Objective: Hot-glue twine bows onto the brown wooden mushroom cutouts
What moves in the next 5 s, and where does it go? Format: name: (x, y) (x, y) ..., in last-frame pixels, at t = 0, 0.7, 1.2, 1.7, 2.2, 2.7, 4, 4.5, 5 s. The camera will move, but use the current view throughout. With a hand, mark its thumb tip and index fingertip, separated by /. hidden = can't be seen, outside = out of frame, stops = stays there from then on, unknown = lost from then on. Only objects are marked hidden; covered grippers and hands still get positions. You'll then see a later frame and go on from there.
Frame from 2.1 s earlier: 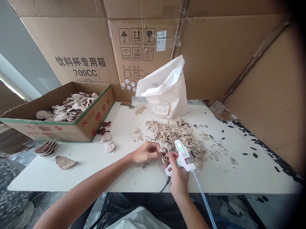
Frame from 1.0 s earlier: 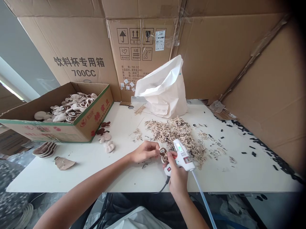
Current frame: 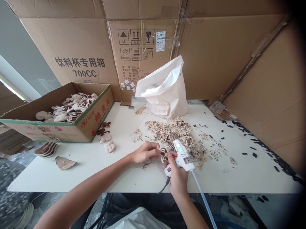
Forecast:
brown cutout with twine bow: (164, 155) (163, 155) (163, 153) (164, 155) (164, 158) (165, 158) (164, 158) (159, 148) (92, 77)
left hand: (161, 151)/(158, 156) (161, 151)/(159, 156) (162, 152)/(159, 154) (162, 153)/(158, 154) (163, 155)/(160, 157) (161, 154)/(162, 152) (163, 153)/(163, 153) (159, 143)/(155, 147) (91, 77)/(95, 85)

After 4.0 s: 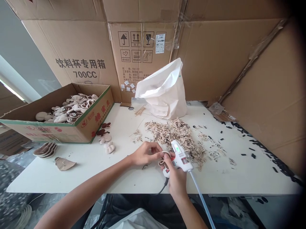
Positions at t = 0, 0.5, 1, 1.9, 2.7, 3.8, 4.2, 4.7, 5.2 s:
brown cutout with twine bow: (164, 159) (159, 150) (93, 78) (89, 100) hidden hidden hidden hidden hidden
left hand: (163, 154)/(163, 154) (159, 144)/(155, 148) (92, 78)/(96, 87) (91, 99)/(86, 98) (108, 101)/(105, 101) (149, 134)/(154, 129) (155, 137)/(156, 134) (157, 140)/(161, 134) (159, 143)/(163, 135)

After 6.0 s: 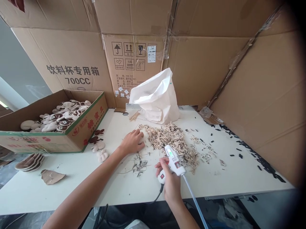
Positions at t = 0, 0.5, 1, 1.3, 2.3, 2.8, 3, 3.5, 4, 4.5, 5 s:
brown lobed cutout: hidden (147, 136) (150, 138) (153, 140) (156, 143) (156, 143) (156, 143) (156, 143) (155, 142) (161, 154) (163, 156)
left hand: (142, 141)/(143, 138) (145, 133)/(145, 132) (151, 140)/(149, 137) (153, 142)/(151, 139) (155, 146)/(154, 142) (155, 146)/(154, 142) (155, 146)/(154, 142) (155, 146)/(154, 142) (154, 144)/(152, 141) (160, 158)/(158, 154) (148, 138)/(147, 140)
right hand: (161, 158)/(162, 161) (161, 158)/(162, 162) (165, 158)/(163, 161) (163, 159)/(159, 164) (161, 162)/(159, 170) (161, 163)/(160, 171) (161, 163)/(160, 171) (161, 164)/(160, 171) (166, 160)/(162, 164) (164, 159)/(165, 159) (165, 158)/(167, 161)

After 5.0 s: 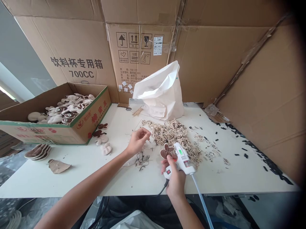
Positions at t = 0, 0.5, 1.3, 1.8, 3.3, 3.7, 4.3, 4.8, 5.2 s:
white hot glue gun: (183, 161) (180, 160) (179, 159) (178, 159) (169, 158) (161, 160) (166, 159) (175, 158) (176, 159)
brown lobed cutout: (166, 152) (164, 152) (163, 152) (163, 152) (153, 157) (146, 161) (149, 160) stops
small piece of twine: hidden hidden hidden hidden (144, 131) (142, 129) (144, 131) (159, 151) (160, 154)
left hand: (151, 133)/(150, 136) (144, 137)/(147, 137) (141, 144)/(144, 145) (140, 145)/(143, 145) (143, 132)/(147, 130) (143, 130)/(144, 129) (144, 131)/(144, 131) (155, 150)/(159, 149) (153, 152)/(163, 152)
right hand: (168, 154)/(169, 157) (166, 154)/(167, 157) (165, 154)/(167, 157) (165, 154)/(166, 157) (158, 157)/(158, 159) (151, 160)/(152, 164) (156, 157)/(156, 158) (161, 154)/(162, 154) (162, 154)/(163, 155)

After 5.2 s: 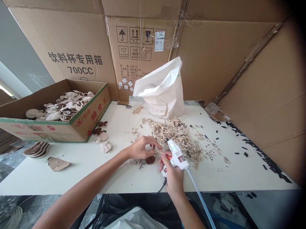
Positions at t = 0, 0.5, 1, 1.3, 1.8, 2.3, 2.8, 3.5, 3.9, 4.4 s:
left hand: (154, 151)/(164, 150) (151, 133)/(151, 132) (162, 154)/(162, 154) (162, 152)/(160, 152) (153, 134)/(151, 137) (144, 127)/(142, 125) (144, 128)/(141, 123) (159, 156)/(159, 152) (160, 154)/(160, 154) (159, 148)/(157, 150)

